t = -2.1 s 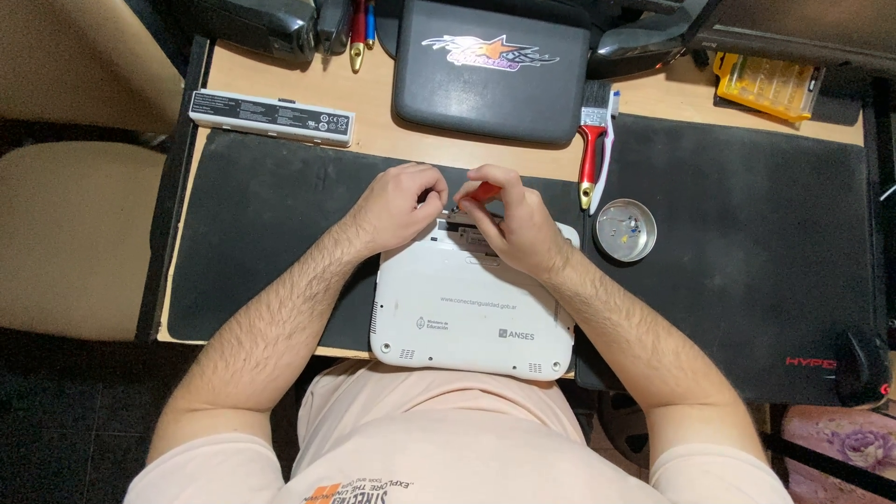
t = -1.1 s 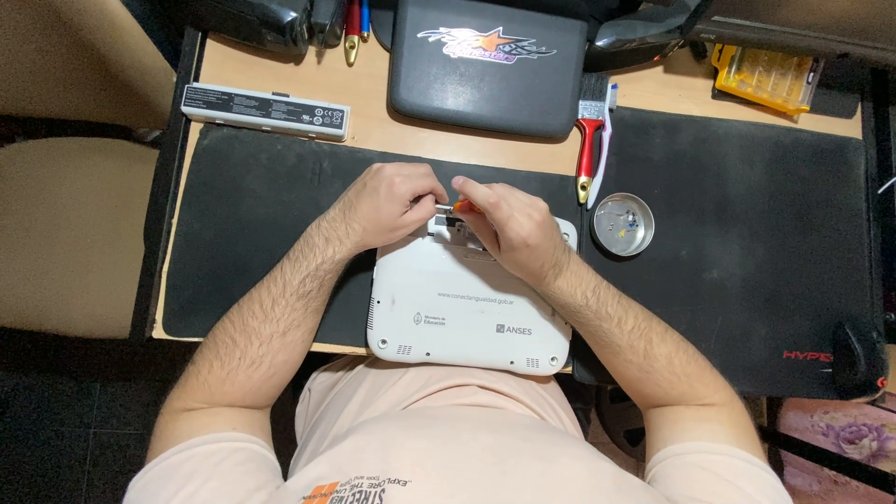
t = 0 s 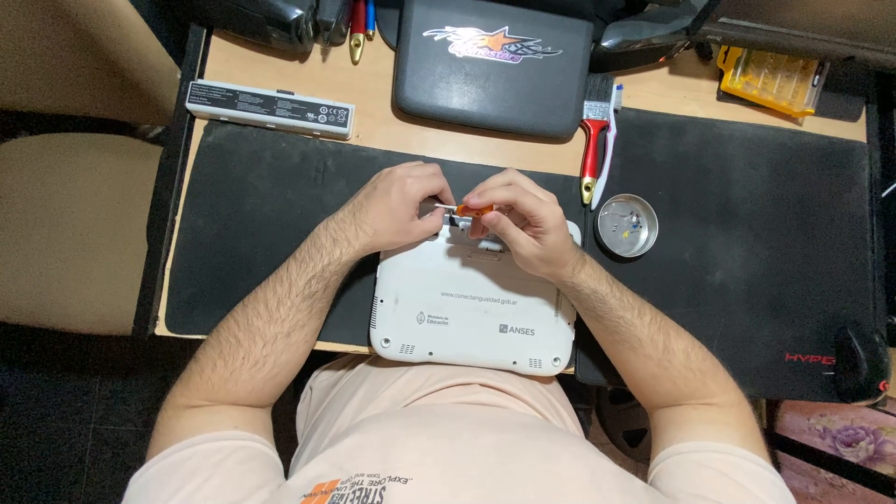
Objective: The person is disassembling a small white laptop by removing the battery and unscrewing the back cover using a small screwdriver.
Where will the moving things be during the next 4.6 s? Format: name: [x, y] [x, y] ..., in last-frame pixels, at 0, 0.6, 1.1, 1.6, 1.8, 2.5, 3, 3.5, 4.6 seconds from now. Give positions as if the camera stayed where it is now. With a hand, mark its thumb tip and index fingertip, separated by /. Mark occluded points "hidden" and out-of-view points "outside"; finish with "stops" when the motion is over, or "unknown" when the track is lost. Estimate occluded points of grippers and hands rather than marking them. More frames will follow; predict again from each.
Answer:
orange-handled screwdriver: [470, 210] [473, 205] [469, 204] [466, 208] [461, 200] [469, 205] [466, 204] [473, 208] [654, 180]
left hand: [440, 211]/[445, 206] [444, 213]/[443, 209] [452, 215]/[442, 210] [450, 215]/[440, 210] [452, 216]/[440, 209] [452, 222]/[444, 208] [452, 224]/[445, 209] [454, 225]/[444, 208] [454, 190]/[442, 208]
right hand: [485, 211]/[469, 200] [484, 202]/[474, 189] [459, 214]/[466, 188] [454, 218]/[462, 196] [471, 197]/[450, 185] [471, 205]/[462, 196] [481, 199]/[450, 185] [471, 213]/[464, 187] [625, 203]/[627, 190]

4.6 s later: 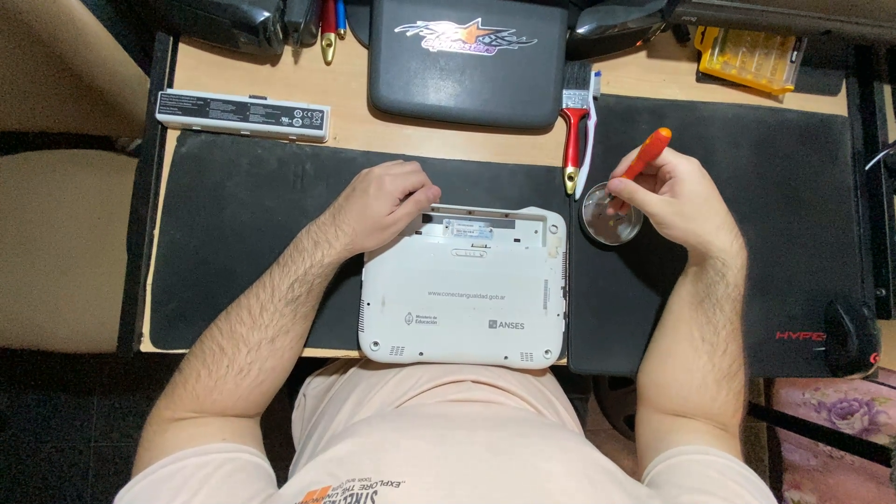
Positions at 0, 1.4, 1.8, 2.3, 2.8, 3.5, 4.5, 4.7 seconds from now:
orange-handled screwdriver: [637, 165] [571, 204] [569, 206] [571, 208] [566, 220] [558, 211] stops
left hand: [437, 186]/[426, 205] [441, 204]/[432, 206] [441, 205]/[430, 207] [439, 205]/[430, 206] [441, 205]/[433, 205] [434, 196]/[431, 200] [432, 196]/[432, 202] [426, 197]/[429, 203]
right hand: [610, 189]/[611, 177] [547, 227]/[557, 201] [544, 228]/[555, 205] [550, 225]/[561, 204] [558, 233]/[568, 200] [569, 204]/[556, 203] [571, 211]/[568, 190] [570, 203]/[555, 207]

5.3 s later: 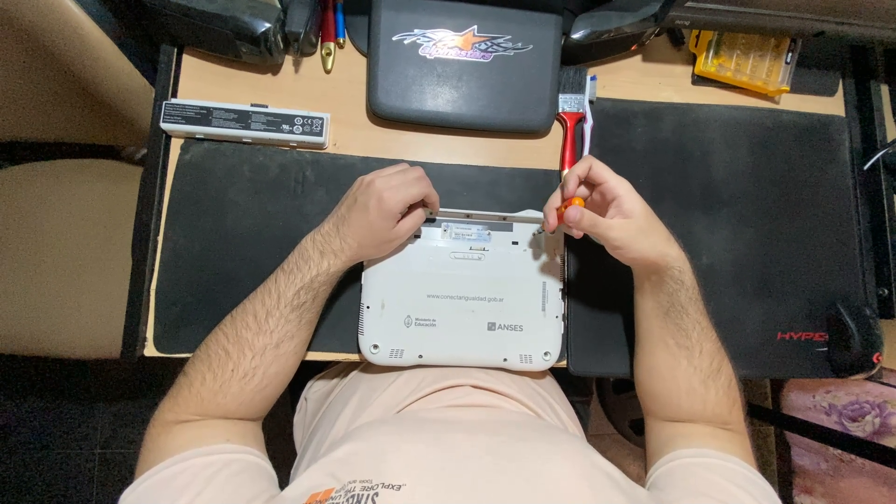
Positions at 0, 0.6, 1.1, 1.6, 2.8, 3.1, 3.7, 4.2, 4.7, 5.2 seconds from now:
orange-handled screwdriver: [566, 210] [556, 205] [564, 197] [554, 204] [560, 206] [614, 185] [639, 168] [576, 191] [511, 206] [511, 209]
right hand: [564, 211]/[559, 195] [571, 192]/[536, 191] [572, 194]/[546, 183] [564, 197]/[537, 192] [567, 195]/[539, 204] [644, 161]/[604, 174] [621, 184]/[632, 181] [548, 205]/[544, 199] [495, 218]/[512, 176] [499, 217]/[508, 186]

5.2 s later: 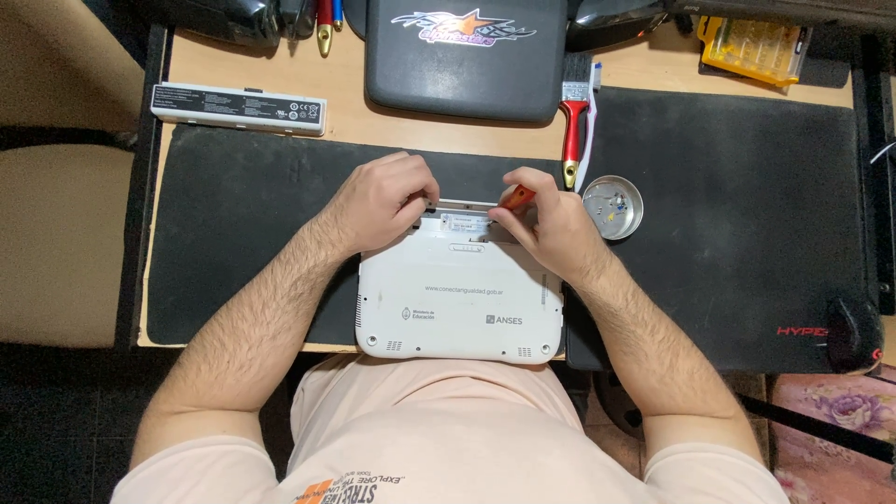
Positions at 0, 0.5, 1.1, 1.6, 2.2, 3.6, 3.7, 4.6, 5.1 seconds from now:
orange-handled screwdriver: [512, 200] [505, 207] [516, 204] [512, 203] [515, 203] [525, 194] [533, 190] [632, 156] [465, 192]
left hand: [421, 191]/[428, 199] [420, 188]/[428, 198] [421, 190]/[427, 200] [420, 191]/[428, 200] [421, 191]/[427, 199] [420, 191]/[426, 200] [420, 191]/[426, 199] [407, 183]/[423, 184] [388, 195]/[397, 190]
right hand: [499, 208]/[509, 176] [505, 211]/[487, 184] [521, 195]/[526, 183] [538, 183]/[506, 187] [528, 190]/[510, 191] [515, 197]/[507, 173] [526, 189]/[518, 166] [613, 156]/[604, 168] [453, 211]/[459, 142]

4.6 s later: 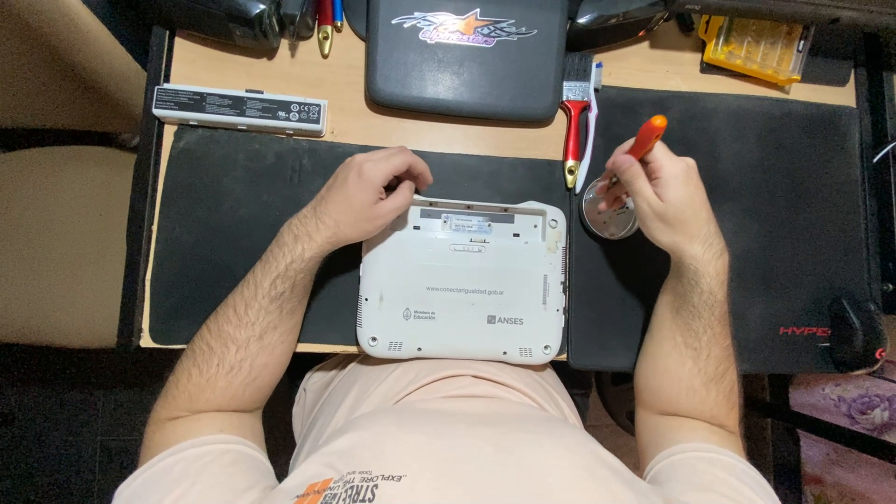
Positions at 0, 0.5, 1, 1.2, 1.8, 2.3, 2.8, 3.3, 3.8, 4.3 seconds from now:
orange-handled screwdriver: [634, 154] [467, 191] [408, 179] [408, 178] [396, 198] [393, 193] [399, 185] [405, 193] [398, 193] [406, 191]
left hand: [409, 183]/[424, 184] [390, 195]/[399, 189] [390, 195]/[392, 195] [391, 195]/[391, 195] [389, 192]/[388, 194] [394, 194]/[386, 197] [392, 193]/[388, 197] [395, 187]/[389, 197] [397, 179]/[386, 177] [401, 177]/[392, 177]
right hand: [615, 154]/[605, 167] [455, 210]/[460, 141] [403, 191]/[397, 159] [404, 191]/[398, 161] [393, 186]/[372, 178] [395, 181]/[379, 177] [407, 164]/[378, 157] [398, 193]/[394, 174] [405, 176]/[379, 183] [397, 192]/[392, 171]

